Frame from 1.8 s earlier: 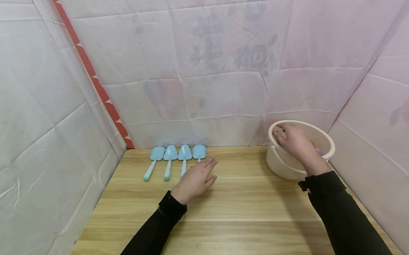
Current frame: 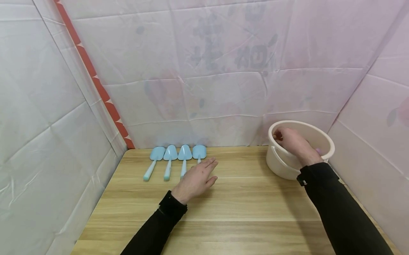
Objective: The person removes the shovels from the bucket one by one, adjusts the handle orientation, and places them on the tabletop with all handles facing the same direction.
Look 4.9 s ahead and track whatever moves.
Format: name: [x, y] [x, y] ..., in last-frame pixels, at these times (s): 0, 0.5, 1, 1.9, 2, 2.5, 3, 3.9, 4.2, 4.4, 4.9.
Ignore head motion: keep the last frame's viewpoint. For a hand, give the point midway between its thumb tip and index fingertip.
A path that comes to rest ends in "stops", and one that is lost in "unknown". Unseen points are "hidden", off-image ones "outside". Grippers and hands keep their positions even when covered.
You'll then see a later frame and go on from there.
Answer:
green shovel with wooden handle: hidden hidden hidden [282, 138] [282, 138] [282, 130] [280, 124] [261, 127] [254, 133] [252, 137] [247, 143]
right hand: [284, 139] [288, 137] [290, 137] [294, 127] [295, 126] [296, 121] [295, 117] [275, 126] [268, 134] [264, 138] [258, 146]

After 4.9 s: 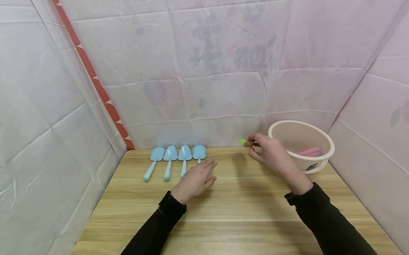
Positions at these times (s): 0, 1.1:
green shovel with wooden handle: [247, 143] [234, 154]
right hand: [258, 146] [244, 160]

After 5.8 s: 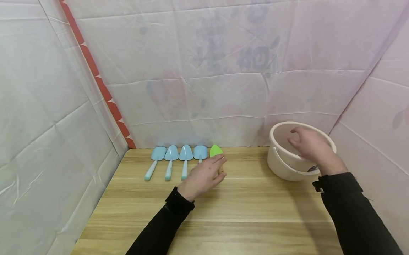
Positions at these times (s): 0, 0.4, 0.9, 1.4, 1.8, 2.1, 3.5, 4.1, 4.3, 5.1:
purple shovel with pink handle: hidden hidden hidden hidden [299, 153] [299, 150] [300, 135] [305, 131] [307, 129] [304, 117]
right hand: [300, 135] [306, 144] unknown

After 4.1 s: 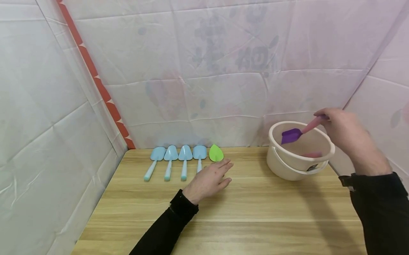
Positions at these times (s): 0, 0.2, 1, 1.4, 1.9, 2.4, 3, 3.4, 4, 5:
purple shovel with pink handle: [304, 130] [306, 128] [302, 117] [294, 118] [282, 124] [269, 131] [256, 138] [251, 143] [248, 149] [243, 159]
left hand: [239, 173] [239, 173] [238, 172] [238, 172] [237, 172] [235, 171] [231, 171] [227, 172] [225, 173] [223, 175]
right hand: [331, 117] [334, 114] [331, 105] [320, 107] [303, 116] [285, 126] [272, 135] [265, 141] [258, 149] [258, 161]

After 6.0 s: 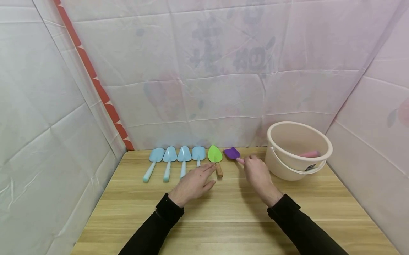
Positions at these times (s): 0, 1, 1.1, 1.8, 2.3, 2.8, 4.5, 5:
left hand: [222, 176] [221, 176] [221, 176] [222, 174] [225, 171] [229, 168] [245, 178] [245, 180]
right hand: [254, 167] [240, 169] [239, 170] [239, 170] [246, 148] [257, 137] unknown

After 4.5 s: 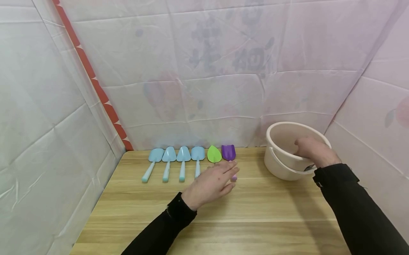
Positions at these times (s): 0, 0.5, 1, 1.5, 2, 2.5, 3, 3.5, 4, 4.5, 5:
purple shovel with pink handle: hidden hidden hidden [295, 152] [291, 149] [294, 146] [299, 138] [303, 127] [295, 122] [276, 123] [259, 127]
left hand: [244, 178] [245, 181] [244, 181] [244, 181] [243, 181] [242, 180] [242, 180] [241, 179] [239, 178] [236, 170] [234, 164]

